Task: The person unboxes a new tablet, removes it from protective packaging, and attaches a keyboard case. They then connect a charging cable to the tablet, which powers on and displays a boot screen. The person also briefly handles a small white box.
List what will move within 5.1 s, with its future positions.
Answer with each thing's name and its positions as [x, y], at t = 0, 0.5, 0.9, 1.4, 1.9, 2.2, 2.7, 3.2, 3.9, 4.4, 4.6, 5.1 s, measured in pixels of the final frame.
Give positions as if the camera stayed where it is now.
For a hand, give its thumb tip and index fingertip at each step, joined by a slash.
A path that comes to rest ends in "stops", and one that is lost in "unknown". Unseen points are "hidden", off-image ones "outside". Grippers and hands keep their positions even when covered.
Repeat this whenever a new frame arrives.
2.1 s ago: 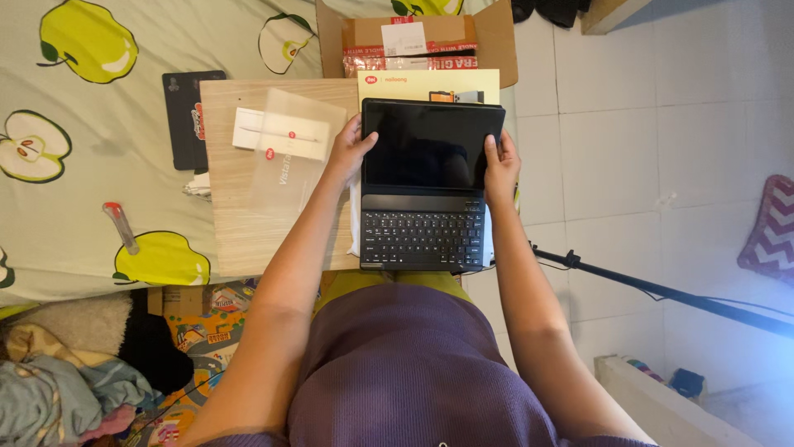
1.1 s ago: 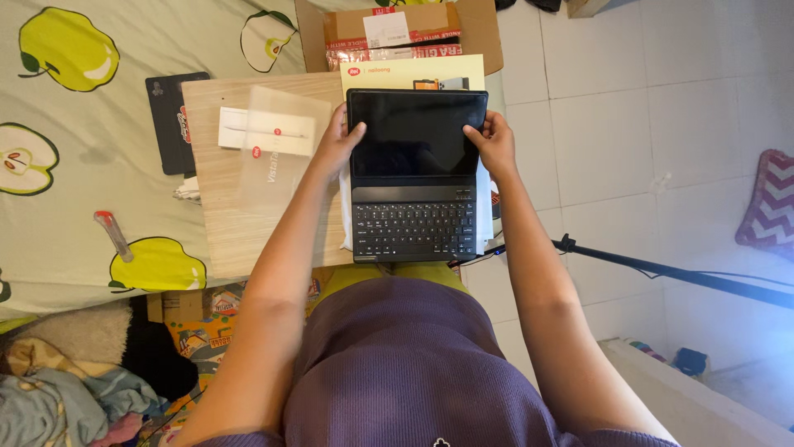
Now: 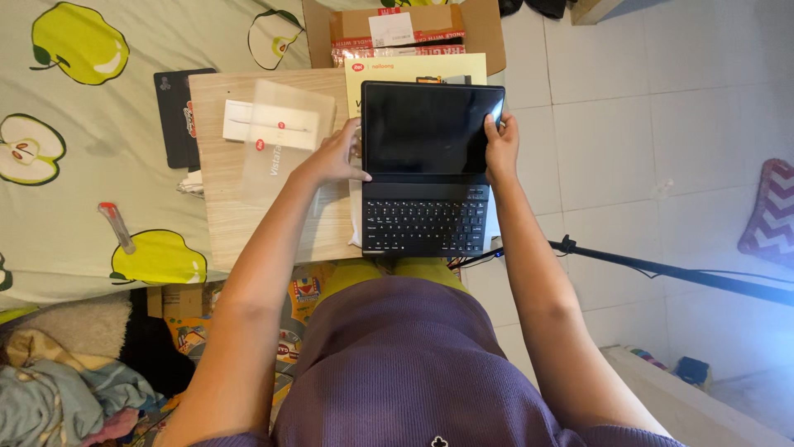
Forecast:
black tablet with keyboard case: [428, 170] [426, 168] [422, 170] [420, 170] [415, 167] [415, 157] [411, 161] [408, 164] [404, 161] [406, 159] [427, 177] [427, 177]
left hand: [367, 179]/[361, 121] [370, 173]/[360, 122] [365, 132]/[363, 121] [363, 131]/[362, 122] [360, 124]/[359, 114] [354, 124]/[352, 115] [352, 122]/[350, 108] [348, 121]/[341, 105] [338, 120]/[332, 111] [352, 130]/[330, 111] [388, 137]/[366, 101] [464, 154]/[449, 117]
right hand: [489, 115]/[491, 112] [488, 113]/[492, 109] [487, 119]/[489, 108] [495, 103]/[490, 97] [481, 138]/[489, 116] [481, 129]/[490, 110] [475, 126]/[483, 106] [474, 124]/[480, 107] [493, 152]/[487, 147] [504, 156]/[499, 148] [548, 188]/[544, 180] [570, 206]/[563, 196]

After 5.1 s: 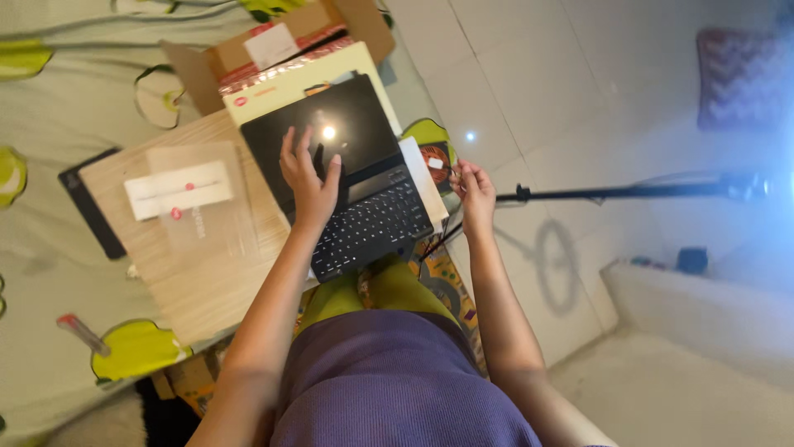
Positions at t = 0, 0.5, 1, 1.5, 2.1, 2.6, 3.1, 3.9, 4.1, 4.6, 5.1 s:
white charger with cable: [133, 271] [133, 271] [133, 271] [133, 271] [139, 289] [159, 288] [70, 287] [153, 265] [266, 236] [426, 160] [446, 151]
left hand: [336, 158]/[307, 129] [180, 268]/[148, 213] [68, 413]/[49, 368] [39, 377]/[29, 371] [109, 301]/[101, 295] [144, 290]/[147, 281] [68, 309]/[64, 293] outside [29, 289]/[21, 266] [74, 247]/[61, 212] outside
right hand: [468, 166]/[462, 159] [393, 108]/[371, 70] [230, 170]/[214, 140] [75, 263]/[74, 244] [137, 267]/[143, 256] [144, 279]/[156, 266] [65, 292]/[75, 279] [176, 253]/[180, 222] [263, 230]/[264, 168] [450, 150]/[468, 138] [474, 146]/[481, 141]

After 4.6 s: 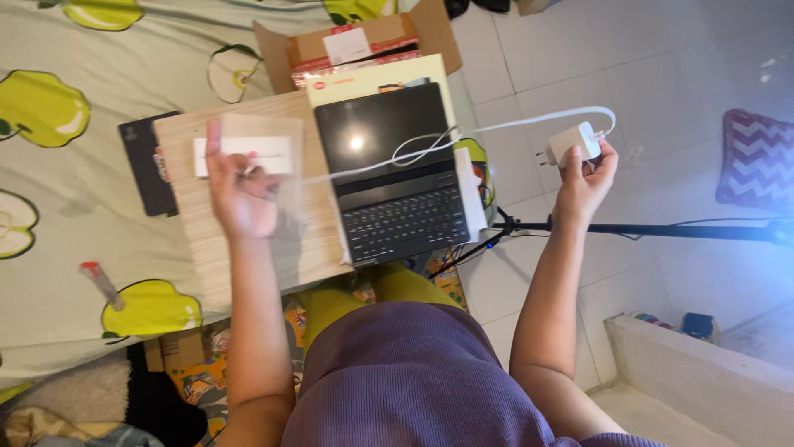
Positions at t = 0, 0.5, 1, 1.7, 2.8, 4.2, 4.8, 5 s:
white charger with cable: [572, 145] [583, 142] [548, 167] [519, 155] [499, 158] [483, 161] stops
left hand: [232, 159]/[223, 126] [26, 209]/[28, 192] [378, 126]/[395, 120] [372, 136]/[393, 137] [416, 132]/[434, 133] [413, 175]/[392, 94] [296, 116]/[305, 129] [290, 115]/[294, 131]
right hand: [574, 147]/[593, 139] [583, 151]/[587, 149] [532, 178]/[552, 171] [492, 174]/[500, 162] [476, 182]/[477, 173] [448, 128]/[446, 129] [443, 128]/[443, 127] [442, 130]/[442, 129]

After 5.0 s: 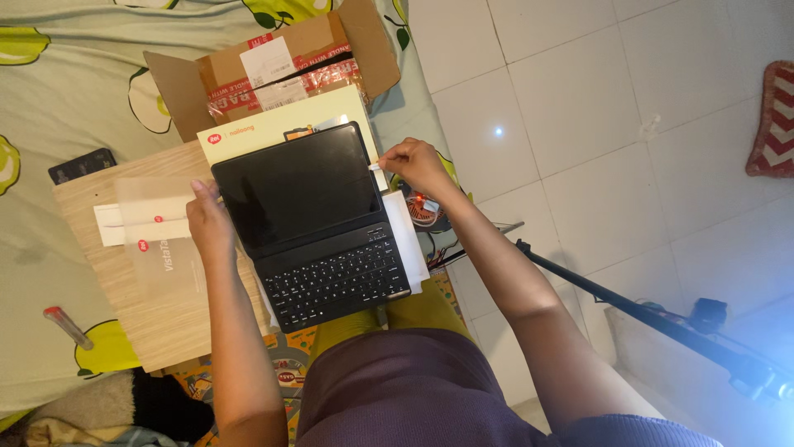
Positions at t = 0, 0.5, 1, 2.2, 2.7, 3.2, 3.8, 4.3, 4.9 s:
white charger with cable: [424, 207] [427, 207] [426, 209] [376, 220] stops
translucent plastic tablet sleeve: [165, 240] [165, 240] [165, 240] [165, 240] [165, 240] [210, 238] [117, 261] [195, 255] [243, 124]
left hand: [193, 181]/[216, 183] [189, 183]/[214, 188] [198, 186]/[226, 185] [100, 299]/[101, 260] [173, 261]/[146, 252] [203, 250]/[188, 242] [143, 283]/[143, 264] [162, 268]/[165, 234] [180, 134]/[183, 124]
right hand: [382, 164]/[384, 160] [382, 164]/[383, 161] [392, 164]/[393, 151] [343, 184]/[336, 164] [290, 190]/[285, 174] [257, 196]/[254, 181] [229, 228]/[229, 187] [281, 232]/[273, 216] [330, 109]/[331, 80]

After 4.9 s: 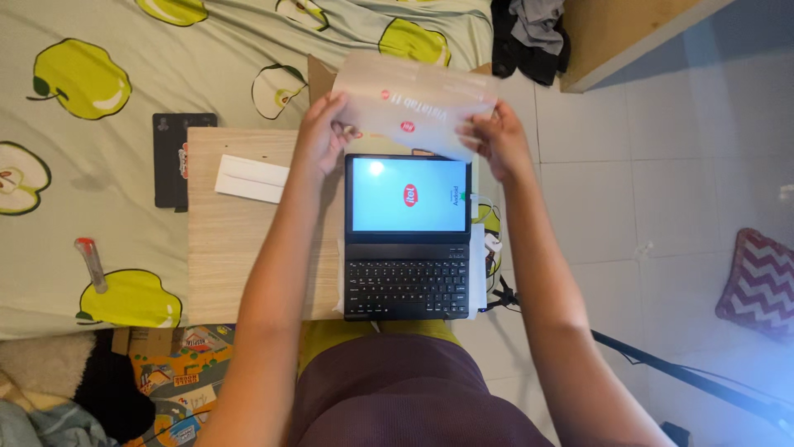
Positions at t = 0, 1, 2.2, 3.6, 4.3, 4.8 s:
black tablet with keyboard case: [408, 236] [408, 236] [402, 240] [393, 242] [398, 243] [401, 240]
translucent plastic tablet sleeve: [414, 107] [404, 89] [387, 106] stops
left hand: [342, 100]/[343, 94] [354, 93]/[357, 95] [332, 196]/[332, 189] [315, 182]/[327, 173] [319, 183]/[337, 168] [314, 186]/[334, 172]
right hand: [476, 120]/[479, 100] [449, 91]/[447, 93] [479, 215]/[474, 215] [463, 216]/[454, 204] [469, 230]/[465, 208] [464, 221]/[464, 202]

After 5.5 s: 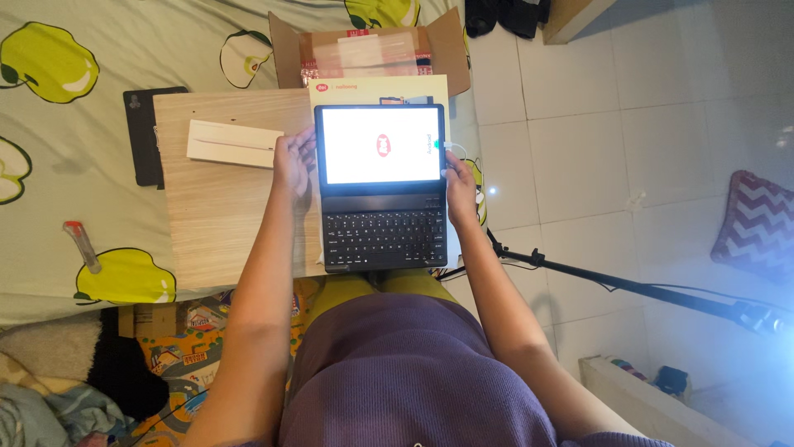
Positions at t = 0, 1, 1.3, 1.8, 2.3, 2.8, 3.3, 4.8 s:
black tablet with keyboard case: [382, 186] [394, 199] stops
small white stylus box: [234, 144] [229, 156] [241, 164] [238, 161] [273, 185] [322, 213] [370, 231] [210, 382]
left hand: [290, 135]/[315, 126] [193, 166]/[180, 149] [189, 159]/[186, 151] [194, 168]/[195, 156] [304, 219]/[283, 155] [346, 244]/[344, 186] [347, 255]/[343, 216] [246, 379]/[189, 365]
right hand: [445, 172]/[445, 153] [309, 196]/[307, 181] [285, 176]/[292, 158] [279, 173]/[295, 148] [312, 198]/[321, 173] [366, 208]/[371, 185] [414, 215]/[403, 205] [227, 332]/[204, 323]

